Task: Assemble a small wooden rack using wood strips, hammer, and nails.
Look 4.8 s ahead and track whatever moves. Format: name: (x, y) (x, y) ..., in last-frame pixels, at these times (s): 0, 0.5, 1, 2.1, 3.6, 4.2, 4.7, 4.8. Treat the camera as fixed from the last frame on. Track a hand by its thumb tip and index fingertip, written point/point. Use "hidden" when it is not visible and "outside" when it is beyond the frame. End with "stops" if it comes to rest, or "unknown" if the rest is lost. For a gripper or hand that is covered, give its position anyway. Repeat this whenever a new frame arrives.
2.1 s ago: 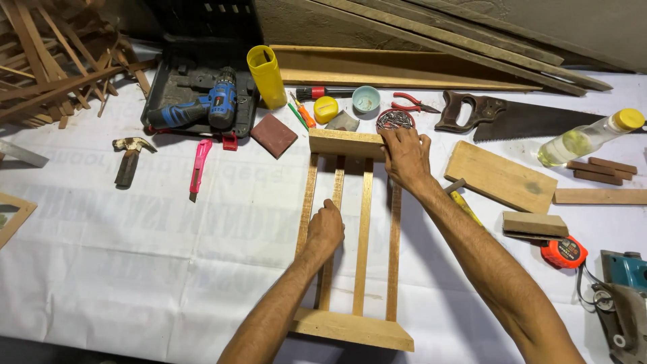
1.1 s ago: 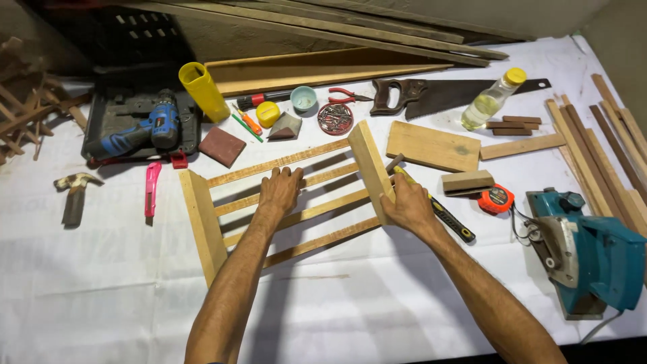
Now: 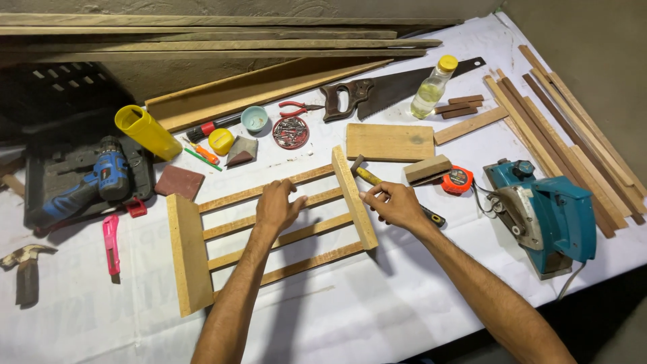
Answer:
long tan wood strip: (591, 121) (591, 121) (591, 121) (591, 121) (584, 125) (600, 131) stops
wide dark wood strip: (554, 150) (554, 150) (554, 150) (554, 150) (554, 150) (548, 135) (578, 139) (593, 149)
wide light wood strip: (526, 129) (526, 129) (526, 129) (526, 129) (526, 129) (526, 129) (568, 128) (561, 141)
left hand: (305, 199)/(293, 192) (440, 162)/(428, 153) (481, 136)/(470, 127) (485, 131)/(480, 111) (553, 150)/(547, 134) (538, 150)/(529, 139) (560, 151)/(548, 139) (556, 151)/(543, 139)
right hand: (362, 198)/(370, 201) (490, 178)/(487, 179) (544, 137)/(540, 137) (510, 130)/(508, 118) (623, 173)/(624, 160) (559, 182)/(572, 161) (595, 179)/(605, 159) (597, 187)/(601, 164)

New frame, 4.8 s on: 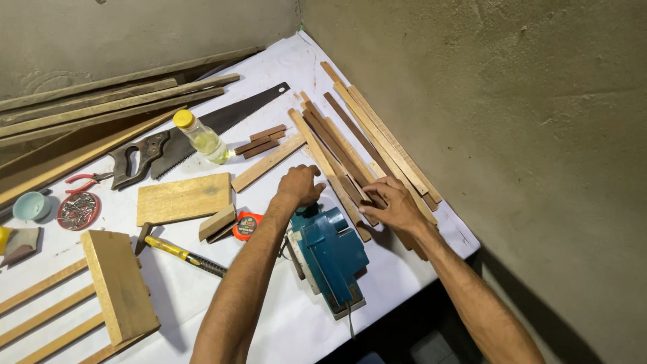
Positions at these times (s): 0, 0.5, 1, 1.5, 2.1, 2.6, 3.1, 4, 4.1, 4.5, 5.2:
thin light wood strip: hidden hidden hidden hidden hidden hidden hidden (364, 158) (364, 158) (340, 151) (321, 150)
thin dark wood strip: (364, 140) (364, 140) (364, 140) (357, 146) (391, 182) stops
long tan wood strip: (394, 142) (394, 142) (394, 142) (375, 152) (366, 155) (380, 153) (369, 138) (380, 148) stops
wide dark wood strip: (359, 177) (355, 180) (347, 184) (344, 190) (345, 186) (345, 185) (349, 180) stops
left hand: (323, 187)/(316, 174) (338, 187)/(334, 174) (344, 175)/(336, 154) (354, 165)/(353, 143) (345, 167)/(344, 150) (346, 180)/(352, 148) (312, 148)/(313, 128) (321, 156)/(319, 140) (327, 158)/(326, 143) (337, 133)/(336, 141) (308, 137)/(315, 128)
right hand: (364, 216)/(367, 191) (379, 207)/(385, 193) (362, 203)/(372, 179) (385, 175)/(393, 162) (363, 182)/(367, 168) (387, 166)/(386, 155) (346, 145)/(348, 132) (364, 142)/(360, 131) (365, 148)/(362, 136) (342, 147)/(342, 129) (335, 167)/(326, 160)

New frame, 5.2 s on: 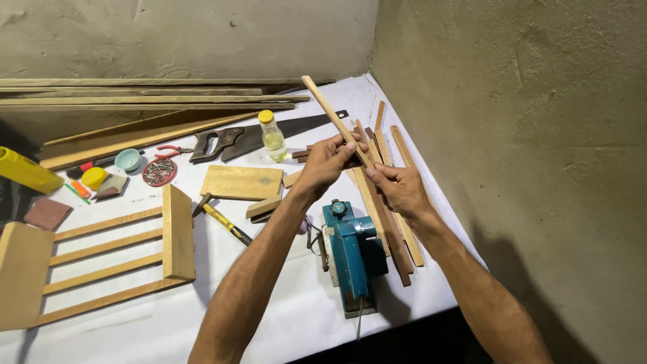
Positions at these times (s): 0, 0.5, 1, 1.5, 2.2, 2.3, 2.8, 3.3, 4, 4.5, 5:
slatted wooden rack: (101, 259) (101, 259) (101, 259) (101, 259) (101, 259) (101, 259) (124, 274) (106, 267) (95, 266) (69, 268) (72, 264)
yellow-handled hammer: (226, 222) (226, 222) (226, 222) (230, 235) (251, 210) (247, 207) (248, 220) stops
thin light wood strip: (362, 157) (324, 171) (219, 193) (199, 215) (236, 206) (229, 206) (205, 244) (199, 254) (182, 249) (180, 255) (193, 254)
left hand: (354, 143)/(361, 139) (311, 149)/(313, 145) (183, 181)/(179, 164) (137, 220)/(140, 208) (161, 237)/(161, 228) (164, 244)/(163, 232) (156, 247)/(164, 237) (149, 240)/(155, 227) (154, 241)/(159, 228) (163, 212)/(156, 216) (170, 196)/(169, 200)
right hand: (370, 171)/(364, 166) (327, 179)/(316, 181) (214, 195)/(209, 186) (193, 222)/(198, 215) (233, 215)/(238, 207) (221, 211)/(229, 205) (196, 239)/(202, 238) (193, 242)/(197, 244) (178, 211)/(189, 219) (142, 241)/(165, 235) (143, 235)/(162, 230)

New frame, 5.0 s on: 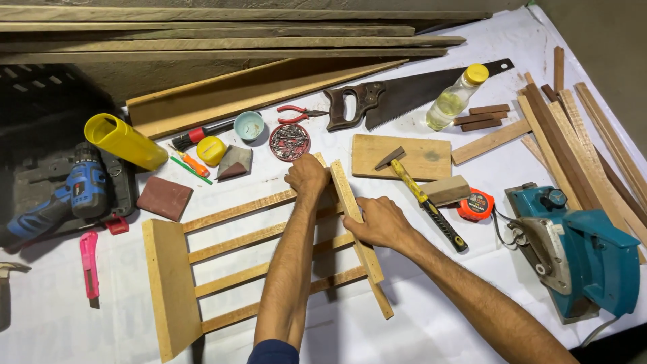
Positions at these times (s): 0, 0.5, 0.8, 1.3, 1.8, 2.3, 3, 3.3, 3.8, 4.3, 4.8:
thin light wood strip: (351, 233) (335, 234) (330, 237) (331, 237) (335, 233) (341, 233) (344, 231) stops
left hand: (316, 164)/(311, 168) (316, 166)/(307, 161) (318, 164)/(302, 162) (330, 225)/(313, 227) (335, 223)/(328, 225) (338, 221)/(334, 227) (344, 220)/(337, 222) (344, 221)/(339, 223) (348, 225)/(342, 227) stops
right hand: (347, 221)/(354, 213) (344, 216)/(353, 216) (342, 217)/(351, 214) (339, 205)/(347, 199) (341, 205)/(356, 212) (343, 204)/(359, 213) (346, 204)/(359, 212) (348, 204)/(360, 209) (349, 205)/(361, 215) stops

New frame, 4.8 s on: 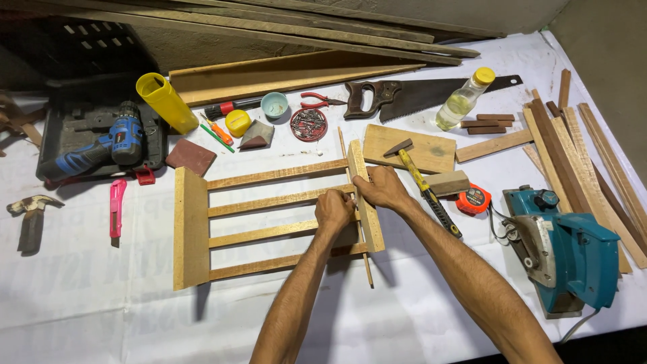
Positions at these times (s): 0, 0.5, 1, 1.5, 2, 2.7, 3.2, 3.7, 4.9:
slatted wooden rack: (277, 217) (274, 216) (274, 217) (277, 219) (284, 197) stops
thin light wood strip: (356, 207) (357, 206) (357, 205) (358, 205) (294, 190) stops
thin light wood strip: (596, 187) (596, 187) (596, 187) (596, 187) (596, 187) (596, 187) (586, 177) (592, 180) (317, 135)
left hand: (354, 202)/(349, 205) (352, 202)/(351, 205) (350, 202)/(350, 205) (354, 202)/(351, 205) (383, 152)/(374, 147) (600, 160)/(589, 154) (559, 183)/(563, 164) (560, 184)/(561, 165) (317, 152)/(305, 146)
right hand: (357, 178)/(368, 188) (356, 177)/(368, 188) (355, 178)/(367, 189) (358, 178)/(365, 188) (427, 155)/(433, 151) outside (591, 192)/(596, 187) (598, 190)/(602, 189) (357, 151)/(355, 134)

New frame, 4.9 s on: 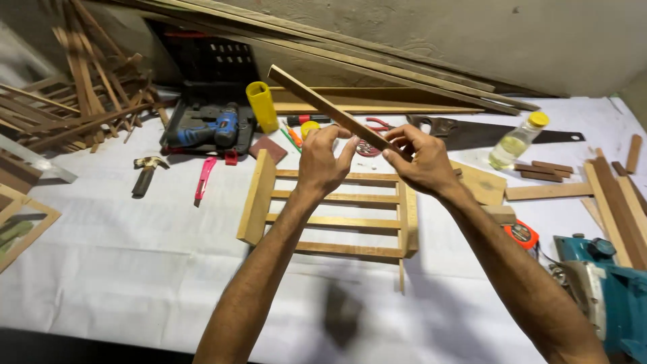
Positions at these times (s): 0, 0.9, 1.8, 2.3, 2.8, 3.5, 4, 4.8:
slatted wooden rack: (332, 210) (332, 210) (333, 200) (320, 192) (322, 198) (319, 196) (317, 196) (315, 191)
thin light wood strip: (359, 129) (205, 171) (246, 199) (256, 216) (264, 208) (260, 205) stops
left hand: (356, 140)/(349, 136) (210, 181)/(201, 178) (250, 208)/(242, 206) (256, 219)/(257, 213) (242, 213)/(240, 214) (254, 191)/(246, 191) stops
right hand: (387, 147)/(388, 136) (229, 151)/(233, 146) (253, 170)/(262, 188) (250, 164)/(259, 184) (266, 170)/(273, 175) (277, 202)/(267, 196) (278, 198)/(270, 199) (279, 163)/(283, 160)

